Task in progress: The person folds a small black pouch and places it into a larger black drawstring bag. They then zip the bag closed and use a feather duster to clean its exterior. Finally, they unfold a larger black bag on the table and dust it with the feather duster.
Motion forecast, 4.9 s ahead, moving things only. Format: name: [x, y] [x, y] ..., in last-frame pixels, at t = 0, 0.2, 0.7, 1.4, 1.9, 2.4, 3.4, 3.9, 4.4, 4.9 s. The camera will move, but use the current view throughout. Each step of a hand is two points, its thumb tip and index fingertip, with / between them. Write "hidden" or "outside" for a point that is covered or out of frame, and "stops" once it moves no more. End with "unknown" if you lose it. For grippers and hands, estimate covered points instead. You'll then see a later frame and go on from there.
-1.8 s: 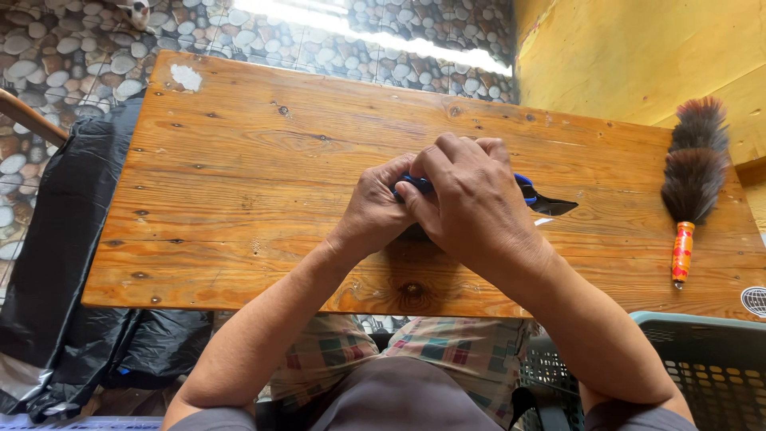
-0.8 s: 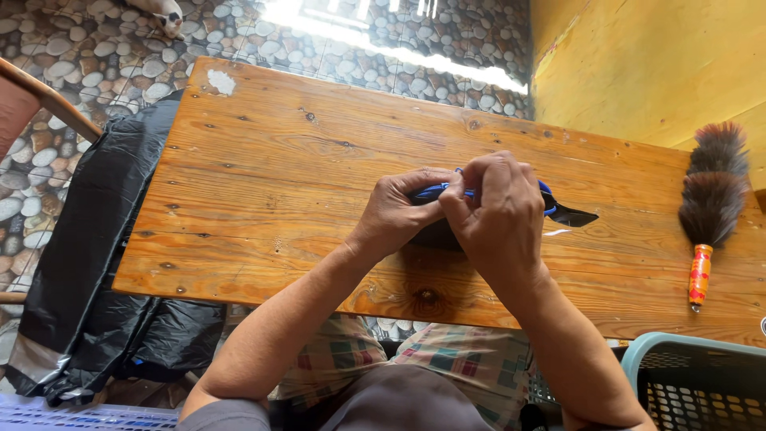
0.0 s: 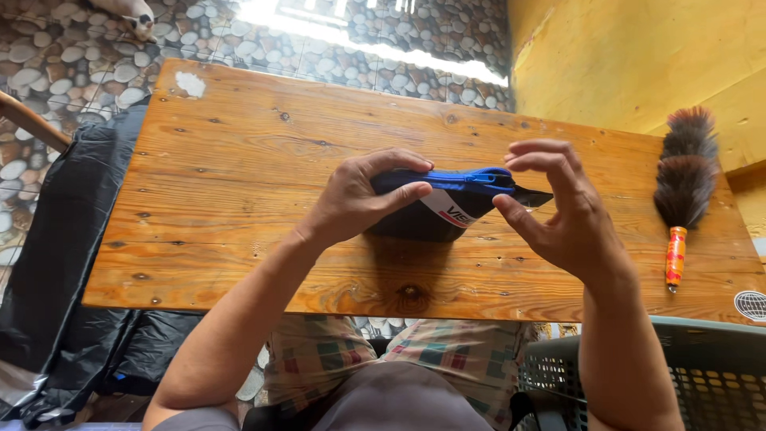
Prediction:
black zip pouch with VISION label: [433, 206] [442, 207] [447, 207] [446, 212] [446, 214] [446, 213] [452, 210] [454, 211] [470, 174] [468, 193]
left hand: [427, 192]/[429, 171] [443, 191]/[444, 163] [484, 201]/[488, 174] [486, 204]/[481, 185] [488, 211]/[484, 185] [483, 193]/[474, 183] [475, 182]/[487, 181] [505, 183]/[511, 190] [436, 171]/[407, 131] [439, 164]/[404, 166]
right hand: [501, 198]/[514, 167] [496, 207]/[501, 183] [496, 205]/[506, 170] [492, 215]/[495, 193] [490, 217]/[491, 200] [491, 213]/[493, 199] [494, 205]/[500, 195] [483, 221]/[486, 179] [519, 174]/[521, 166] [617, 203]/[643, 197]

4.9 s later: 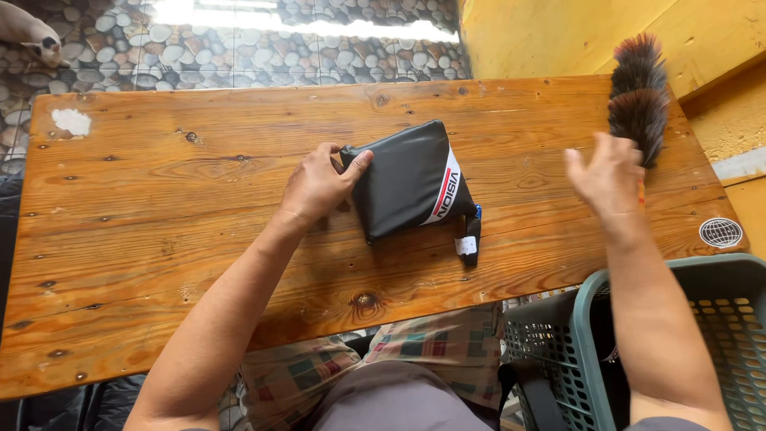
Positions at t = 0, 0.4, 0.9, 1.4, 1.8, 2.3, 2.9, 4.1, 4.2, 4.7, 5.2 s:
black zip pouch with VISION label: [409, 180] [410, 179] [407, 182] [415, 182] [415, 183] [415, 184] [408, 184] [388, 198] [390, 200] [362, 169] [322, 160]
feather duster with orange handle: [638, 127] [636, 128] [516, 152] [471, 99] [482, 77] [503, 82] [503, 90] [503, 176] [462, 190] [519, 152] [451, 173]
left hand: [369, 156]/[337, 164] [355, 154]/[348, 158] [354, 167]/[354, 159] [387, 177]/[344, 145] [384, 165]/[374, 146] [374, 152]/[374, 157] [360, 141]/[367, 163] [359, 221]/[376, 224] [355, 217]/[374, 215] [338, 191]/[318, 172] [251, 140]/[288, 133]
right hand: [571, 155]/[596, 144] [640, 172]/[649, 178] [540, 234]/[536, 193] [479, 171]/[485, 161] [465, 177]/[485, 170] [467, 166]/[483, 164] [462, 173]/[478, 169] [524, 239]/[529, 236] [518, 250]/[516, 243] [539, 238]/[550, 237] [480, 247]/[482, 258]

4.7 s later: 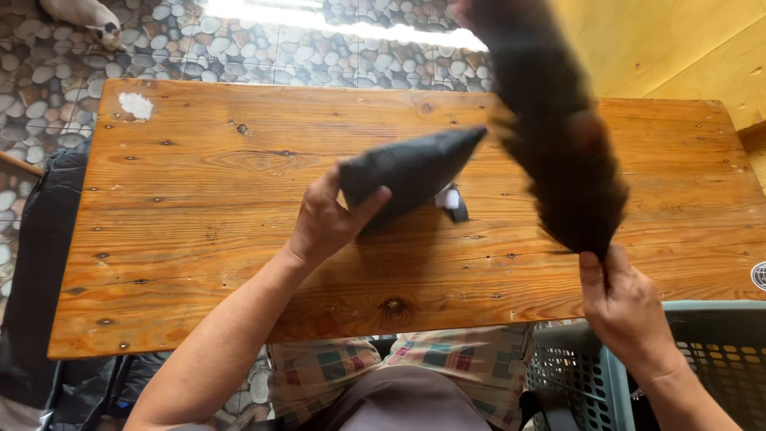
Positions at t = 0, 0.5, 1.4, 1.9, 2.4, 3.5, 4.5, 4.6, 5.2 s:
black zip pouch with VISION label: [407, 175] [366, 164] [370, 173] [381, 172] [459, 183] outside [738, 396] [727, 388] hidden
feather duster with orange handle: [572, 174] [498, 187] [534, 175] [674, 151] [753, 240] stops
left hand: [382, 194]/[363, 174] [306, 137]/[339, 133] [314, 143]/[320, 148] [323, 144]/[330, 143] [411, 146]/[410, 145] [713, 386]/[715, 373] [727, 399]/[726, 396] [701, 379]/[702, 374] [311, 236]/[273, 202]
right hand: [580, 263]/[591, 263] [515, 265]/[516, 276] [555, 243]/[561, 235] [682, 197]/[695, 198] [691, 199]/[709, 180] [691, 405]/[681, 379] [616, 365]/[627, 358] [658, 348]/[662, 353] [430, 239]/[433, 195]

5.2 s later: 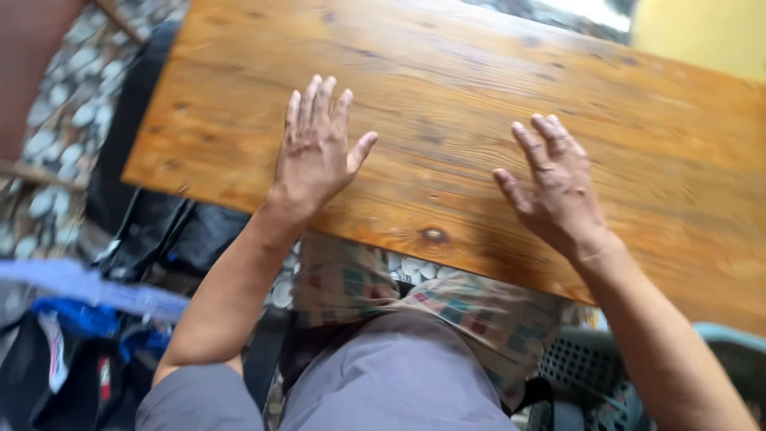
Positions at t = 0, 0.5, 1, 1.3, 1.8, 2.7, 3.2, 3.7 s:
long black folded cover with silver stripe: [126, 120] [126, 120] [126, 120] [126, 120] [135, 106] [53, 80] outside outside
left hand: [379, 137]/[351, 92] [340, 142]/[320, 114] [44, 153]/[62, 149] [137, 179]/[172, 182] [136, 176]/[165, 176] [47, 110]/[74, 114] outside outside
right hand: [502, 175]/[521, 129] [394, 171]/[398, 140] [203, 175]/[189, 151] [198, 172]/[185, 143] [189, 170]/[173, 138] [75, 60]/[134, 89] [108, 10]/[96, 35] outside

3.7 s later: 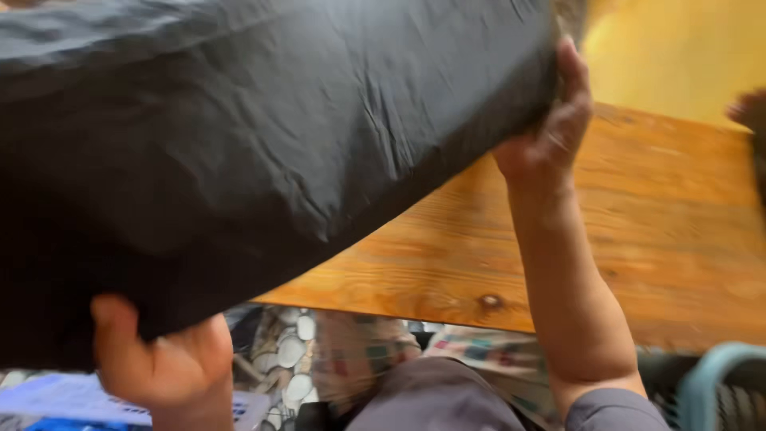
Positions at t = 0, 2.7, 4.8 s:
feather duster with orange handle: [754, 150] [702, 192] outside
long black folded cover with silver stripe: [263, 144] [459, 176] [514, 177]
left hand: [107, 301]/[90, 226] [257, 119]/[220, 106] [408, 134]/[388, 78]
right hand: [569, 39]/[538, 21] [679, 255]/[668, 265] outside

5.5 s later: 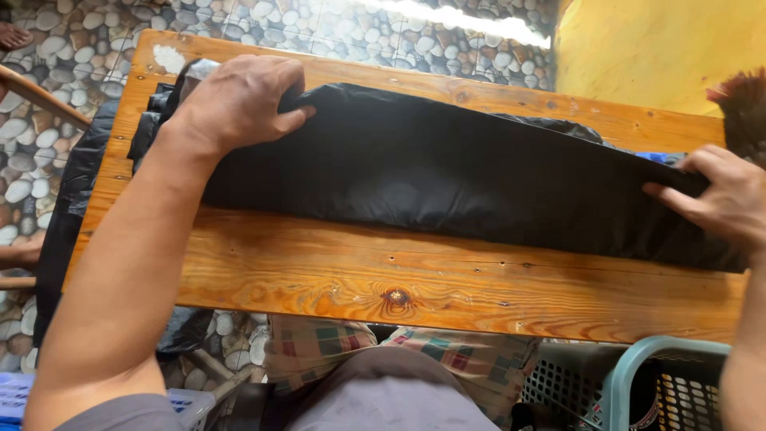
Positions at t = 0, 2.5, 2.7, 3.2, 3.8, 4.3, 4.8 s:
feather duster with orange handle: [749, 132] hidden [484, 206] [325, 206] [438, 233] [597, 216] [578, 209]
long black folded cover with silver stripe: [437, 168] [444, 164] [444, 164] [444, 164] [444, 164] [459, 170] [454, 166]
left hand: [306, 113]/[290, 92] [231, 162]/[204, 123] [216, 152]/[202, 119] [224, 161]/[205, 124] [275, 104]/[249, 57] [298, 71]/[286, 54] [317, 89]/[312, 69]

